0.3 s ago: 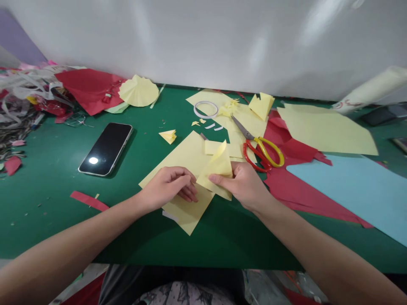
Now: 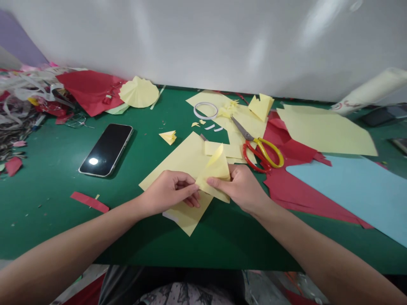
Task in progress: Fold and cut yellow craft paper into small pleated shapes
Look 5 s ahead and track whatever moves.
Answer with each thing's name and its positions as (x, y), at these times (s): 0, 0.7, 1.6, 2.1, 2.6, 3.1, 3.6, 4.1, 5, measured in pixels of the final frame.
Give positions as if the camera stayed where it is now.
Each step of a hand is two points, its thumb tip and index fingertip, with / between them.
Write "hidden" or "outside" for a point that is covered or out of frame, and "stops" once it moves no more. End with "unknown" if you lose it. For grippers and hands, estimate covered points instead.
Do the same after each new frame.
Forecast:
small folded yellow paper: (215, 174) (215, 174) (208, 175) (211, 183) (207, 193) (203, 199) (203, 204) stops
left hand: (202, 187)/(200, 196) (196, 178)/(199, 193) (193, 176)/(189, 191) (197, 186)/(189, 198) (199, 183)/(193, 194) (197, 184)/(191, 198) (198, 188)/(187, 199) stops
right hand: (207, 181)/(204, 174) (207, 178)/(204, 174) (213, 173)/(215, 173) (209, 177)/(204, 173) (203, 182)/(213, 191) (201, 185)/(211, 191) (202, 181)/(211, 189) (205, 182)/(205, 177) (209, 172)/(209, 170)

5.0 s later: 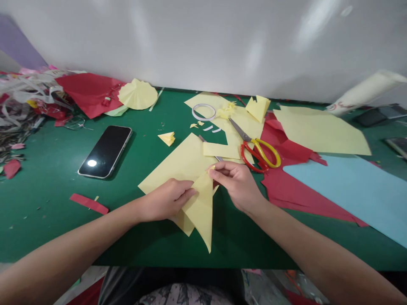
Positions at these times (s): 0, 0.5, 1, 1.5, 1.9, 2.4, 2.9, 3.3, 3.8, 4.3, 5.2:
small folded yellow paper: (201, 205) (202, 206) (201, 203) (203, 179) (208, 174) (205, 168) (203, 168) (195, 193) (183, 172) (189, 173) (190, 204)
left hand: (197, 190)/(184, 200) (198, 191)/(185, 202) (196, 189)/(184, 200) (185, 169)/(178, 186) (186, 171)/(185, 188) (184, 170)/(182, 189) (179, 168)/(177, 184) (194, 179)/(173, 193) (176, 158)/(174, 179) (183, 165)/(176, 184) (190, 176)/(186, 186)
right hand: (207, 172)/(207, 170) (224, 155)/(220, 160) (213, 164)/(214, 174) (205, 178)/(216, 188) (211, 172)/(218, 184) (208, 171)/(207, 181) (206, 178)/(216, 189) (198, 198)/(222, 199) (207, 191)/(211, 196) (208, 174)/(206, 182) (200, 197)/(213, 207)

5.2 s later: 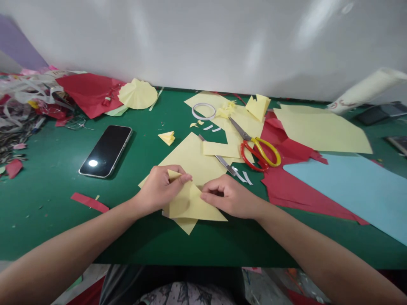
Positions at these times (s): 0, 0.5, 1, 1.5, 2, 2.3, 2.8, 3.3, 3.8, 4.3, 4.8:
small folded yellow paper: (190, 202) (185, 181) (182, 171) (193, 166) (193, 166) (192, 164) (192, 165) (205, 173) (201, 166) (200, 169) (204, 180)
left hand: (190, 175)/(186, 185) (169, 149)/(175, 165) (152, 141)/(175, 151) (185, 163)/(191, 164) (187, 168)/(187, 156) (186, 169)/(190, 169) (192, 167)/(193, 172) (188, 179)/(185, 186) (179, 160)/(177, 167) (185, 170)/(185, 174) (173, 179)/(175, 179)
right hand: (200, 196)/(213, 206) (209, 184)/(231, 196) (212, 179)/(224, 192) (200, 190)/(202, 161) (200, 192)/(200, 167) (203, 183)/(200, 170) (213, 168)/(210, 172) (214, 164)/(214, 160) (213, 168)/(216, 170) (215, 165)/(211, 164) (225, 168)/(215, 169)

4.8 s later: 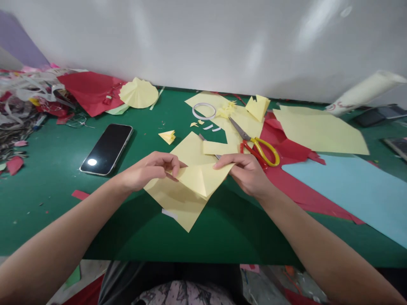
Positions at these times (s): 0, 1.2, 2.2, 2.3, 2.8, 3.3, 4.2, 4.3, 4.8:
small folded yellow paper: (203, 178) (196, 194) (195, 172) (195, 172) (194, 159) (191, 185) (192, 182) (192, 185) (199, 182)
left hand: (173, 176)/(175, 177) (190, 181)/(181, 190) (186, 174)/(183, 148) (188, 175)/(188, 156) (174, 157)/(161, 166) (182, 168)/(184, 172) (181, 176)/(191, 171) (174, 187)/(192, 187) (189, 199)/(194, 203)
right hand: (225, 167)/(215, 167) (207, 181)/(218, 184) (218, 157)/(213, 161) (218, 157)/(211, 162) (224, 154)/(219, 140) (206, 189)/(199, 192) (205, 195)/(198, 192) (207, 196)/(200, 192) (209, 182)/(210, 184)

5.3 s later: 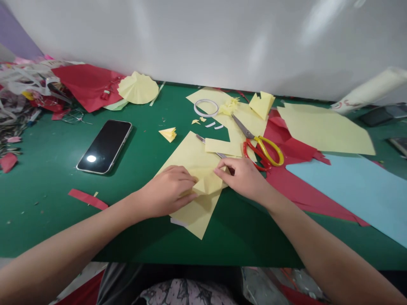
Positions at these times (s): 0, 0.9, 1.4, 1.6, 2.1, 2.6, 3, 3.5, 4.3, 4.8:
left hand: (198, 195)/(193, 195) (193, 177)/(182, 189) (195, 189)/(189, 196) (191, 183)/(180, 195) (212, 231)/(216, 197) (213, 230)/(216, 194) (211, 231)/(214, 193) (212, 232)/(215, 193) (211, 230)/(213, 190) unknown
right hand: (215, 169)/(219, 175) (217, 167)/(216, 172) (218, 166)/(218, 170) (219, 167)/(217, 170) (217, 167)/(216, 171) (217, 166)/(215, 170) (216, 165)/(216, 168) (220, 167)/(217, 168) (221, 168)/(218, 167) (228, 169)/(225, 165)

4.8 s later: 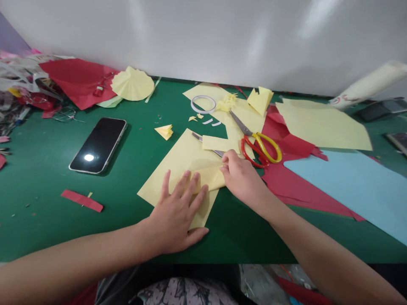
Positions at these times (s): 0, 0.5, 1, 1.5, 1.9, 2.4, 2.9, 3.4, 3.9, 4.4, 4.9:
small folded yellow paper: (206, 177) (206, 178) (206, 178) (205, 178) (204, 179) (205, 178) (206, 179) (205, 181) (197, 171) (195, 167) (194, 168)
right hand: (226, 167)/(222, 163) (228, 169)/(226, 168) (227, 168)/(225, 170) (229, 169)/(224, 168) (226, 183)/(215, 172) (221, 190)/(211, 172) (233, 201)/(225, 205) (232, 202)/(226, 207) (221, 189)/(216, 190) (201, 194)/(193, 181) (211, 182)/(214, 189)

